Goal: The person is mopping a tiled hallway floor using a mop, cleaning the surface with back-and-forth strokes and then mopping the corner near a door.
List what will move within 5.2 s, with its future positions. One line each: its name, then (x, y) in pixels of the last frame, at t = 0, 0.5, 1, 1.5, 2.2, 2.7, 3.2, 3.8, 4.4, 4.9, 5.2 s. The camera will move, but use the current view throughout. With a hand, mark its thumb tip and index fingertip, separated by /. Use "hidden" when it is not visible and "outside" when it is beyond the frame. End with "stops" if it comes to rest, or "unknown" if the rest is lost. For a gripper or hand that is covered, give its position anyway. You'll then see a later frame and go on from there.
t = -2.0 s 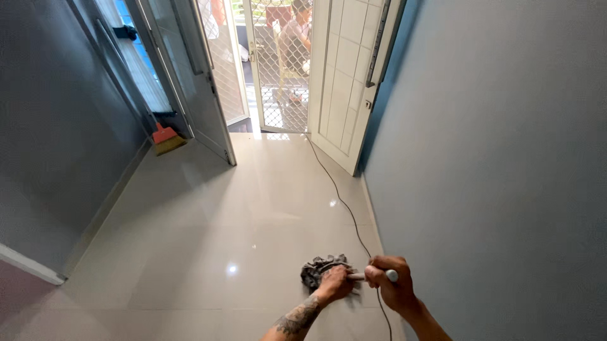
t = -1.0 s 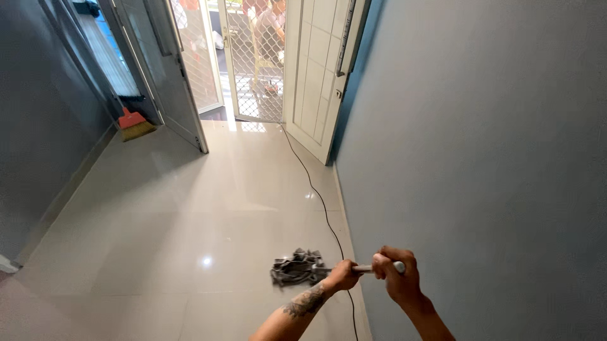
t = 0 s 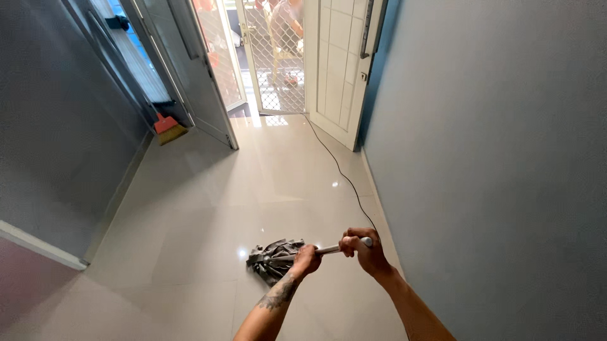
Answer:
grey strip mop with metal handle: (286, 259) (349, 276) (346, 275) (253, 295) (373, 296) (281, 312) (268, 329) (375, 335) outside outside outside
left hand: (323, 253)/(320, 253) (396, 270)/(391, 272) (369, 273)/(367, 269) (305, 284)/(301, 284) (406, 298)/(404, 300) (329, 292)/(324, 292) (334, 309)/(326, 312) (424, 332)/(411, 331) outside outside outside
right hand: (348, 240)/(352, 252) (420, 258)/(428, 274) (367, 263)/(375, 277) (340, 278)/(336, 289) (409, 306)/(424, 320) (361, 288)/(357, 303) (383, 316)/(381, 333) outside outside outside outside

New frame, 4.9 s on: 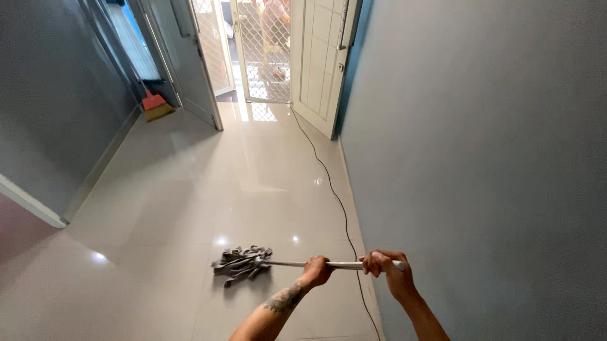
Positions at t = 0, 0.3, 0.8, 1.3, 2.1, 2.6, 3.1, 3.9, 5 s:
grey strip mop with metal handle: (282, 263) (335, 261) (247, 288) (233, 297) (347, 283) (250, 314) (287, 322) (269, 339) outside
left hand: (335, 266)/(330, 268) (380, 270)/(373, 272) (311, 287)/(304, 288) (292, 293)/(289, 294) (380, 299)/(377, 297) (309, 305)/(303, 302) (343, 315)/(338, 312) (325, 326)/(318, 326) outside
right hand: (378, 252)/(379, 273) (416, 261)/(418, 279) (360, 274)/(360, 286) (339, 291)/(335, 303) (409, 303)/(412, 315) (355, 297)/(354, 308) (389, 327)/outside (372, 340)/outside outside

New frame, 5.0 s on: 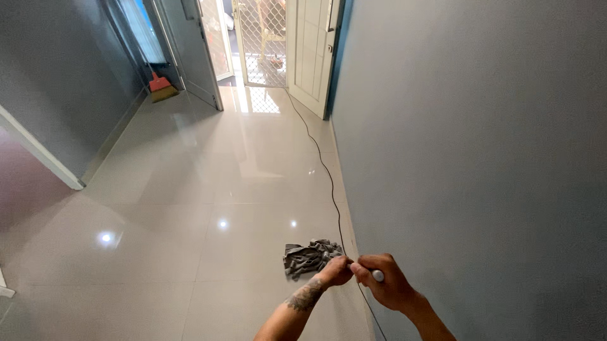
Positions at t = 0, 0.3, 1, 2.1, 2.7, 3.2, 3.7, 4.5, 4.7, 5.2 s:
grey strip mop with metal handle: (322, 257) (303, 274) (295, 290) (259, 301) (327, 303) (276, 325) outside outside outside outside
left hand: (353, 268)/(355, 271) (347, 270)/(343, 272) (355, 287)/(351, 288) (314, 293)/(309, 289) (361, 306)/(357, 306) (325, 306)/(318, 309) (392, 340)/(385, 340) outside outside outside
right hand: (353, 264)/(363, 282) (381, 251)/(384, 268) (399, 265)/(402, 288) (361, 280)/(363, 300) (373, 307)/(388, 327) (384, 298)/(387, 319) outside outside outside outside

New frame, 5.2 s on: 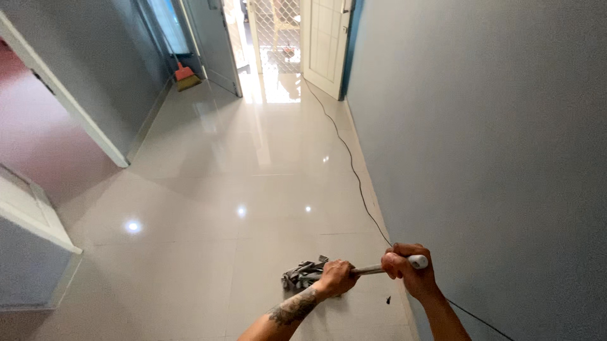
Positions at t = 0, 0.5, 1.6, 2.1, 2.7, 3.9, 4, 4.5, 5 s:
grey strip mop with metal handle: (314, 276) (295, 280) (234, 289) (216, 288) (270, 287) (132, 298) (153, 289) (162, 278) (47, 280)
left hand: (359, 275)/(348, 280) (352, 272)/(344, 272) (287, 279)/(280, 283) (282, 285)/(276, 282) (329, 291)/(325, 293) (214, 289)/(212, 291) (234, 284)/(233, 284) (237, 281)/(234, 279) (133, 275)/(130, 275)
right hand: (389, 252)/(402, 269) (403, 250)/(409, 267) (290, 256)/(293, 274) (316, 261)/(314, 278) (319, 269)/(321, 289) (233, 261)/(227, 275) (242, 258)/(237, 277) (224, 261)/(223, 285) (124, 252)/(119, 269)

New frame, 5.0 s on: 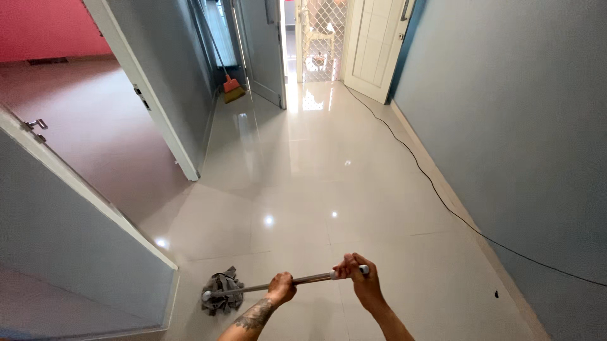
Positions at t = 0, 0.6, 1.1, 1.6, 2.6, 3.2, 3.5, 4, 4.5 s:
grey strip mop with metal handle: (244, 290) (335, 261) (279, 265) (199, 272) (320, 231) (201, 229) (244, 215) (274, 200) (205, 212)
left hand: (296, 281)/(291, 281) (376, 270)/(376, 270) (321, 270)/(318, 273) (255, 269)/(249, 269) (343, 249)/(340, 255) (255, 233)/(250, 241) (293, 219)/(290, 225) (307, 212)/(304, 215) (255, 219)/(250, 222)
right hand: (348, 254)/(343, 271) (352, 258)/(363, 274) (336, 239)/(341, 262) (291, 237)/(287, 252) (329, 230)/(339, 245) (268, 213)/(269, 225) (305, 192)/(306, 204) (283, 186)/(297, 192) (280, 186)/(279, 196)

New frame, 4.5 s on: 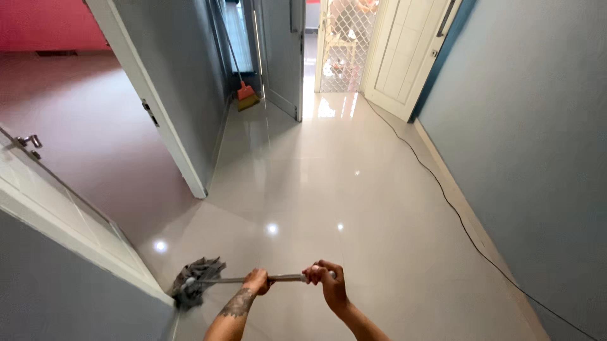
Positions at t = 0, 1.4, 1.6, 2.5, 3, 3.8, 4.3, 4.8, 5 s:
grey strip mop with metal handle: (222, 280) (223, 217) (239, 211) (288, 151) (287, 130) (311, 75) (291, 65) (272, 58) (277, 54)
left hand: (277, 281)/(270, 282) (271, 229)/(262, 235) (290, 220)/(281, 228) (307, 170)/(300, 177) (322, 147)/(317, 152) (329, 97)/(324, 103) (306, 86)/(302, 90) (281, 84)/(277, 84) (289, 79)/(285, 81)
right hand: (318, 265)/(317, 280) (297, 216)/(302, 226) (318, 200)/(321, 210) (330, 141)/(336, 147) (348, 108)/(350, 113) (336, 54)/(340, 58) (324, 50)/(325, 55) (295, 49)/(296, 51) (300, 48)/(302, 49)

